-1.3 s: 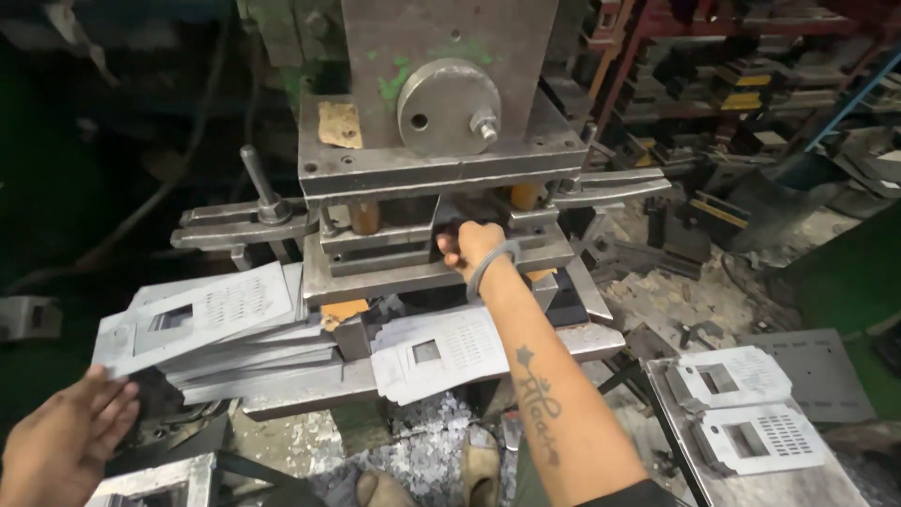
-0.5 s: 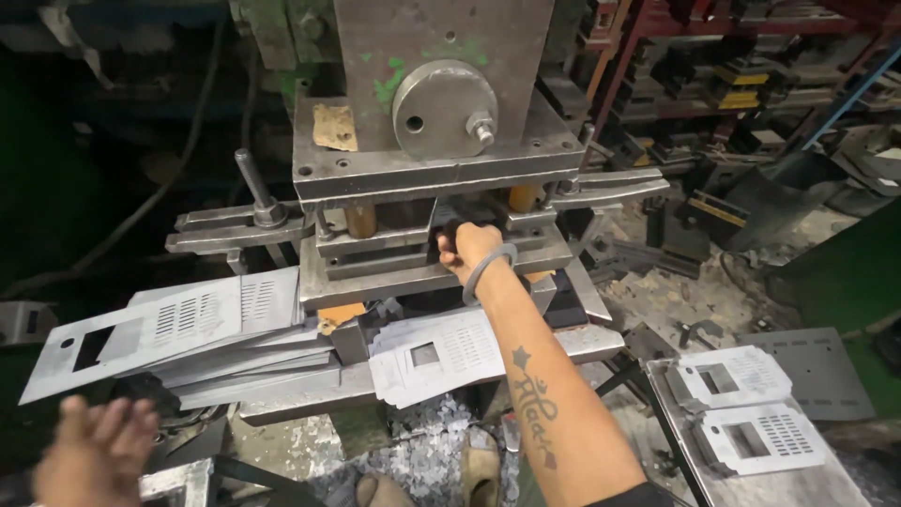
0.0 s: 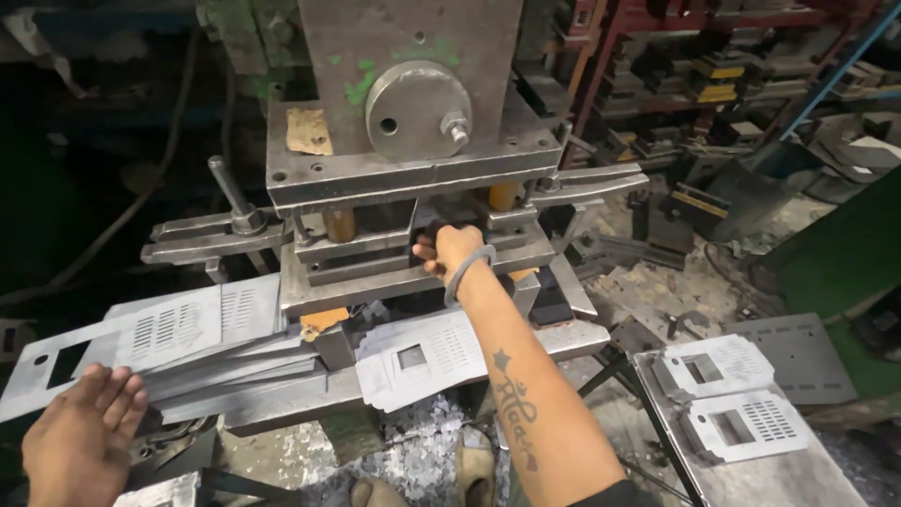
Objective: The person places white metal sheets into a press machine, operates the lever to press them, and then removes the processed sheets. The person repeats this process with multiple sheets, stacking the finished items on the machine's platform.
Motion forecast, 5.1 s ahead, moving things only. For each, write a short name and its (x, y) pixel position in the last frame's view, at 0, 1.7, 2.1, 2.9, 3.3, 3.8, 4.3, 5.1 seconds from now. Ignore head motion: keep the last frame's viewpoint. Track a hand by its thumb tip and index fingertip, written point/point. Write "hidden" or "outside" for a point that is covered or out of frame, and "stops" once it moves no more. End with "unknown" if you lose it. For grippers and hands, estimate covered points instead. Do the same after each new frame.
white slotted metal sheet: (442, 217) (441, 226) (439, 316) (425, 352) (425, 352) (425, 352) (425, 352) hidden
white slotted metal sheet: (115, 348) (120, 364) (82, 381) (440, 220) (445, 220) (444, 225) (416, 247) (428, 357)
white slotted metal sheet: hidden hidden hidden (181, 326) (181, 326) (174, 324) (131, 367) (439, 238)
left hand: (91, 376)/(102, 373) (16, 446)/(22, 456) outside (301, 358)/(319, 353) (42, 411)/(61, 413) (55, 379)/(58, 378) (11, 457)/(31, 457) (347, 305)/(368, 303)
right hand: (441, 233)/(430, 229) (432, 226)/(430, 227) (468, 344)/(460, 357) (430, 236)/(420, 243) (434, 240)/(429, 236) (438, 238)/(430, 231) (444, 247)/(439, 254) (432, 250)/(424, 260)

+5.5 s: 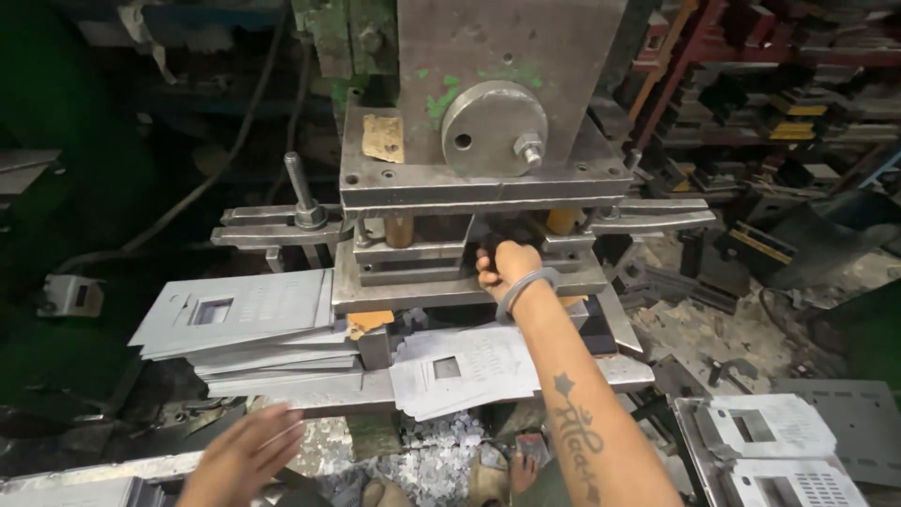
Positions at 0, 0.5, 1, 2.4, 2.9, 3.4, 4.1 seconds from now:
white slotted metal sheet: (497, 235) (496, 238) (494, 243) (465, 369) stops
white slotted metal sheet: (237, 310) (237, 310) (234, 311) (474, 259) (501, 238) (500, 236) (494, 242)
white slotted metal sheet: hidden hidden hidden (244, 308) (244, 308) (244, 308) (180, 325)
left hand: (269, 406)/(282, 407) (112, 341)/(126, 349) (127, 344)/(135, 345) (334, 387)/(351, 386) (288, 448)/(302, 445) (138, 431)/(166, 435) (77, 377)/(87, 373)

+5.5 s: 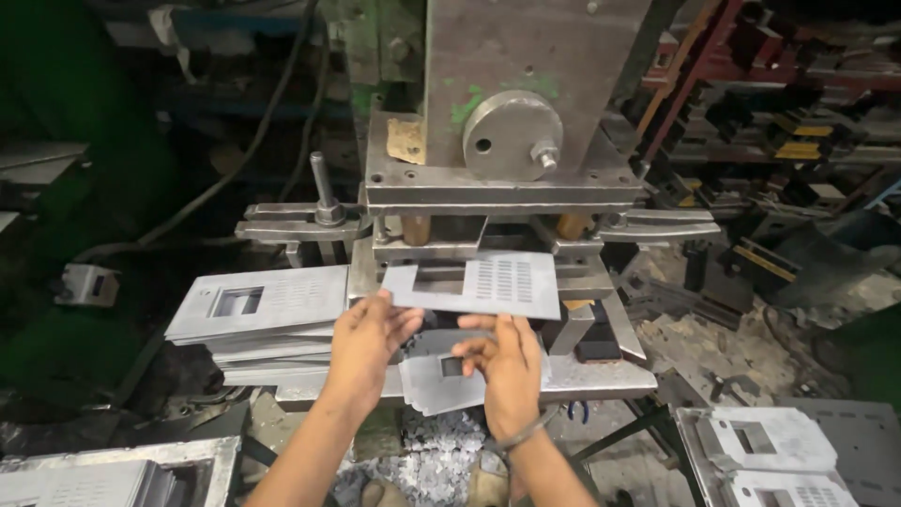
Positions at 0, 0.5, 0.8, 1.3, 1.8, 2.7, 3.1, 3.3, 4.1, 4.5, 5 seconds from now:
white slotted metal sheet: (470, 283) (492, 251) (505, 242) (507, 238) (506, 243) (475, 367) (475, 367) (475, 367) (475, 367) (475, 367) hidden
white slotted metal sheet: (260, 300) (260, 300) (260, 300) (260, 300) (223, 301) (325, 330) (500, 277) (509, 240) (511, 244) (509, 247) (491, 350)
white slotted metal sheet: hidden hidden hidden hidden hidden (266, 300) (266, 300) (266, 300) (266, 300) (251, 320) (240, 343)
left hand: (380, 293)/(400, 303) (416, 313)/(440, 319) (328, 428)/(346, 427) (129, 373)/(159, 391) (122, 340)/(129, 339) (215, 376)/(235, 376) (420, 307)/(434, 307) (395, 343)/(411, 342) (145, 328)/(149, 347) (156, 365)/(149, 365) (126, 402)/(146, 400)
right hand: (508, 314)/(482, 317) (509, 258)/(502, 261) (504, 258)/(497, 252) (494, 249)/(495, 255) (498, 255)/(494, 253) (497, 398)/(486, 409) (499, 300)/(485, 302) (496, 256)/(486, 261) (509, 260)/(504, 249) (507, 257)/(503, 246) (527, 383)/(519, 393)

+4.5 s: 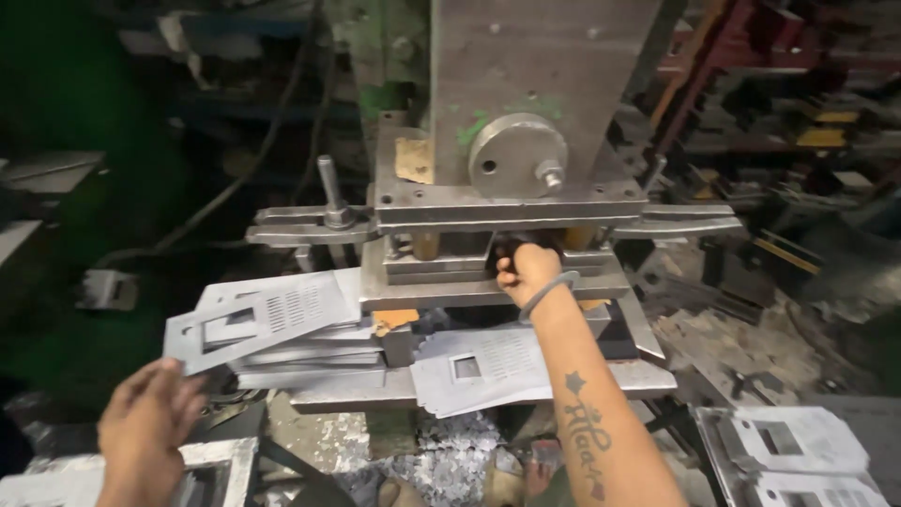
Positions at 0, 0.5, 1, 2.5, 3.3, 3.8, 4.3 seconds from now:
white slotted metal sheet: (517, 242) (500, 346) (485, 366) (485, 366) hidden hidden hidden
white slotted metal sheet: (259, 320) (249, 343) (514, 272) (517, 236) (488, 366) stops
white slotted metal sheet: hidden (278, 294) (278, 294) (250, 335) (513, 275) (521, 237) (521, 238)
left hand: (172, 364)/(166, 363) (144, 400)/(164, 398) (430, 305)/(441, 302) (168, 390)/(185, 389) (419, 289)/(439, 298) (281, 422)/(296, 424) (214, 325)/(212, 349)
right hand: (515, 252)/(511, 241) (536, 378)/(528, 388) (519, 289)/(503, 297) (516, 245)/(512, 244) (522, 301)/(505, 301) (522, 255)/(515, 250) (521, 257)/(514, 250)

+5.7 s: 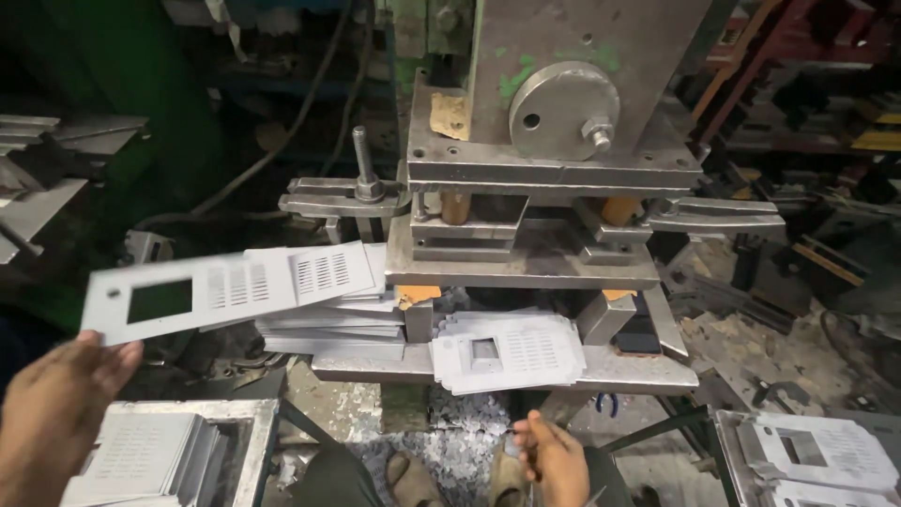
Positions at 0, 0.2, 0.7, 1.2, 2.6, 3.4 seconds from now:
white slotted metal sheet: (194, 293) (337, 283) (565, 248) (539, 258) (551, 221) (546, 221)
left hand: (100, 338)/(116, 338) (231, 318)/(256, 323) (446, 294)/(467, 303) (352, 424)/(365, 423) (253, 450)/(271, 452) (211, 317)/(224, 328)
right hand: (532, 413)/(517, 427) (518, 406)/(501, 407) (524, 247)/(511, 249) (561, 277)/(549, 279) (548, 243)/(539, 238) (539, 240)/(530, 237)

